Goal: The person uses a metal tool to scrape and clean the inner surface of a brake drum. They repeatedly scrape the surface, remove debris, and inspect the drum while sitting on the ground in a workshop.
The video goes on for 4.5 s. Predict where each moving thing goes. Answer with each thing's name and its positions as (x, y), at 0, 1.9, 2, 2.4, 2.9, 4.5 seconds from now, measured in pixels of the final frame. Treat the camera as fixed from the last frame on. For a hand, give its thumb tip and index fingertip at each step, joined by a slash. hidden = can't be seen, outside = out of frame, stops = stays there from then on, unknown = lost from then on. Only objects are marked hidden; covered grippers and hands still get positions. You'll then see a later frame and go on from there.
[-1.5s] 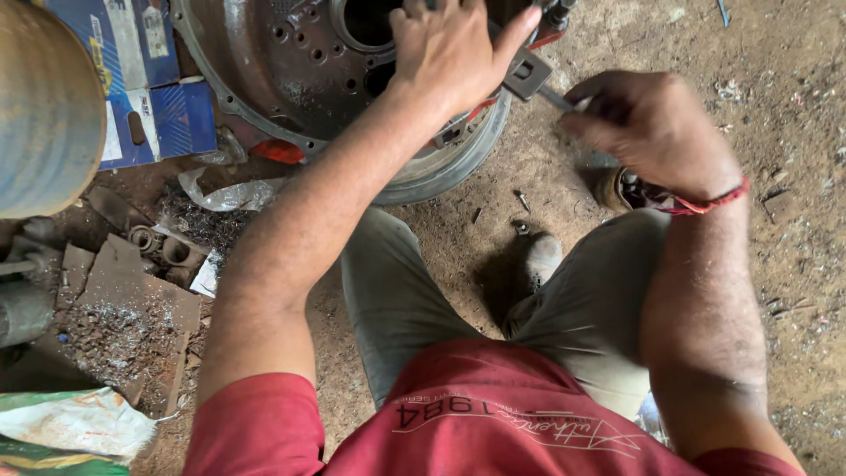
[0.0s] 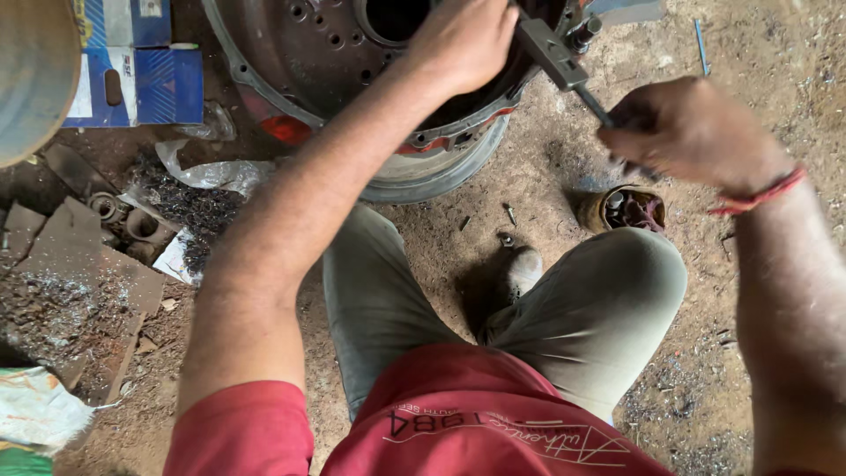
metal T-handle tap wrench: (550, 53) (563, 41) (562, 43) (554, 68) (534, 81) (540, 79)
left hand: outside (540, 87)/(535, 45) (540, 74)/(532, 44) (525, 71)/(547, 39) (514, 81)/(546, 44) (322, 97)/(339, 84)

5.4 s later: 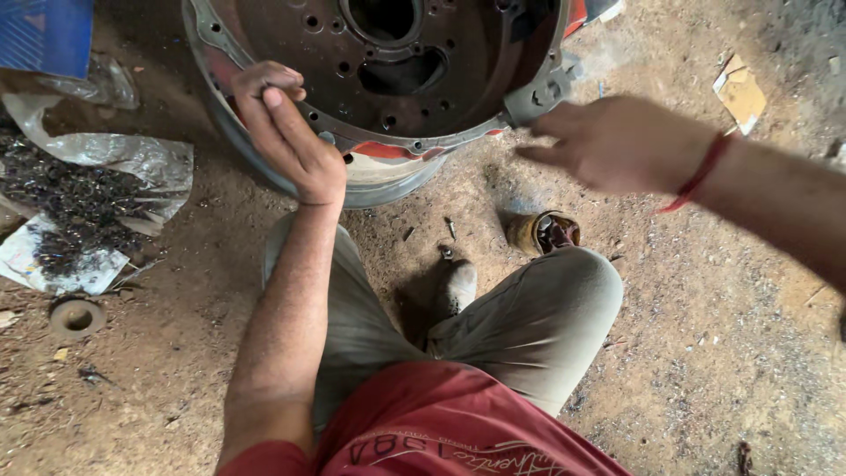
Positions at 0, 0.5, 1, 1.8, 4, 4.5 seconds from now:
metal T-handle tap wrench: (539, 95) (530, 111) (531, 93) (522, 98) (487, 137) (491, 138)
left hand: (268, 90)/(289, 79) (272, 90)/(291, 83) (268, 91)/(285, 82) (268, 88)/(285, 77) (460, 10)/(458, 28) outside/(479, 10)
right hand: (552, 139)/(507, 130) (522, 93)/(482, 71) (568, 145)/(540, 136) (563, 168)/(505, 154) (531, 243)/(530, 270) (480, 227)/(486, 255)

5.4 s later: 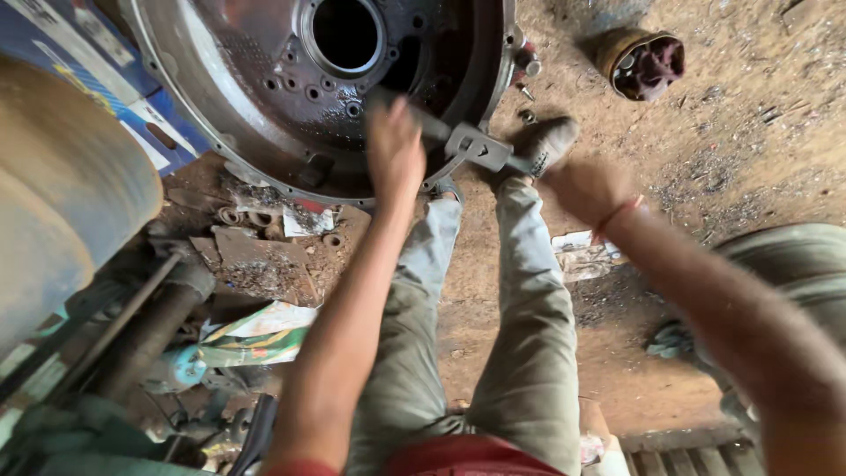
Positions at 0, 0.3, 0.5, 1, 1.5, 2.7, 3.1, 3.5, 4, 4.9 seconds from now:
metal T-handle tap wrench: (478, 148) (473, 138) (489, 146) (474, 147) (488, 152) (494, 146) (489, 142) (451, 159) (507, 140) (470, 155)
left hand: (422, 126)/(429, 102) (526, 165)/(530, 149) (402, 150)/(408, 162) (495, 184)/(503, 174) (561, 163)/(569, 150) (577, 93)/(576, 118) (434, 193)/(450, 190) (502, 188)/(506, 177) (560, 62)/(551, 51) (405, 104)/(389, 76)
right hand: (534, 181)/(521, 178) (447, 213)/(437, 198) (545, 183)/(556, 164) (451, 206)/(459, 187) (390, 205)/(392, 185) (441, 193)/(451, 203) (551, 174)/(579, 148) (465, 210)/(479, 188) (485, 189)/(495, 190) (513, 195)/(508, 205)

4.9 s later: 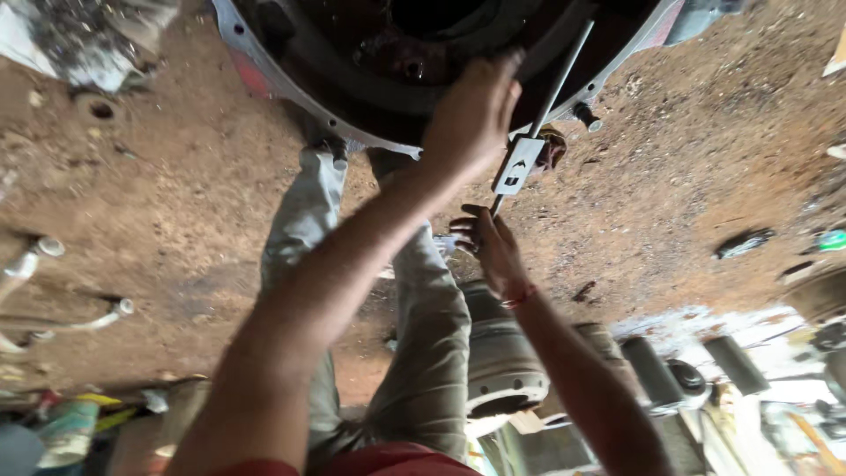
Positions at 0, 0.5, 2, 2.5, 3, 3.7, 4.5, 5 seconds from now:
metal T-handle tap wrench: (518, 165) (526, 178) (548, 163) (511, 174) (521, 175) (542, 185) (509, 170) (476, 162)
left hand: (516, 74)/(520, 32) (632, 67)/(672, 41) (490, 257)/(487, 234) (542, 155)/(596, 136) (524, 152)/(555, 74) (572, 223)/(574, 210) (439, 136)/(427, 111) (440, 295)/(434, 283)
right hand: (483, 210)/(463, 213) (516, 203)/(493, 235) (517, 63)/(589, 27) (399, 237)/(402, 235) (496, 225)/(480, 210) (465, 104)/(486, 80) (557, 200)/(565, 194) (387, 213)/(386, 220)

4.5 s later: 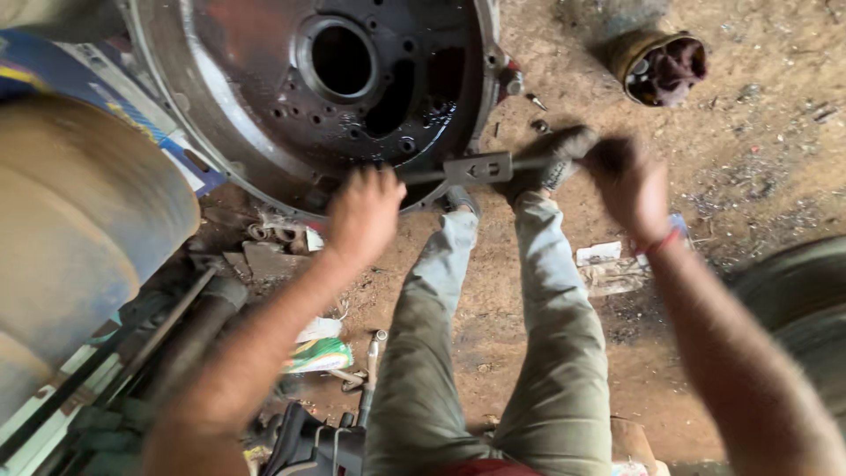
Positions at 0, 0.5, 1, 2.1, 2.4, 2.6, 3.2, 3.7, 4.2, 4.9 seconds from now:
metal T-handle tap wrench: (477, 169) (482, 170) (482, 174) (468, 141) (484, 151) (465, 146) (404, 137) (400, 107) (413, 72) (396, 46)
left hand: (406, 187)/(389, 177) (452, 310)/(456, 300) (492, 258)/(492, 255) (491, 285)/(492, 280) (425, 208)/(437, 163) (446, 201)/(427, 194) (471, 198)/(469, 175) (468, 181)/(466, 155) (494, 174)/(460, 141) (503, 221)/(490, 180)
right hand: (579, 151)/(585, 138) (426, 255)/(434, 258) (447, 102)/(457, 88) (399, 208)/(411, 201) (516, 212)/(529, 197) (521, 158)/(536, 132) (593, 254)/(594, 242) (627, 383)/(618, 376) (494, 458)/(485, 458) (484, 430)/(480, 418)

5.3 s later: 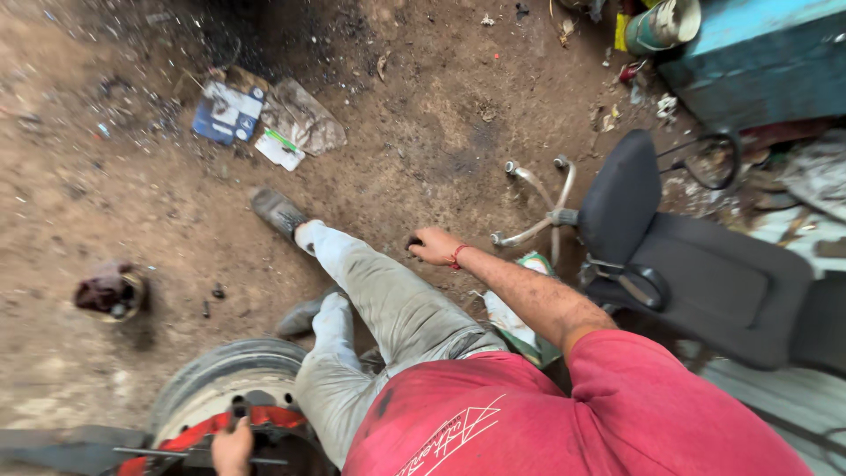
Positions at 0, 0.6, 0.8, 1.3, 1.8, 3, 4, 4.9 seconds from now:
left hand: (254, 392)/(242, 408) (226, 363)/(225, 359) (225, 377)/(223, 375) (230, 394)/(231, 386) (310, 408)/(308, 403) (354, 411)/(353, 408) (371, 410)/(373, 405) (371, 443)/(372, 437)
right hand: (411, 249)/(410, 246) (435, 248)/(435, 251) (422, 237)/(422, 244) (354, 168)/(352, 173) (291, 167)/(292, 166) (298, 252)/(295, 249) (272, 322)/(276, 313) (281, 364)/(281, 357)

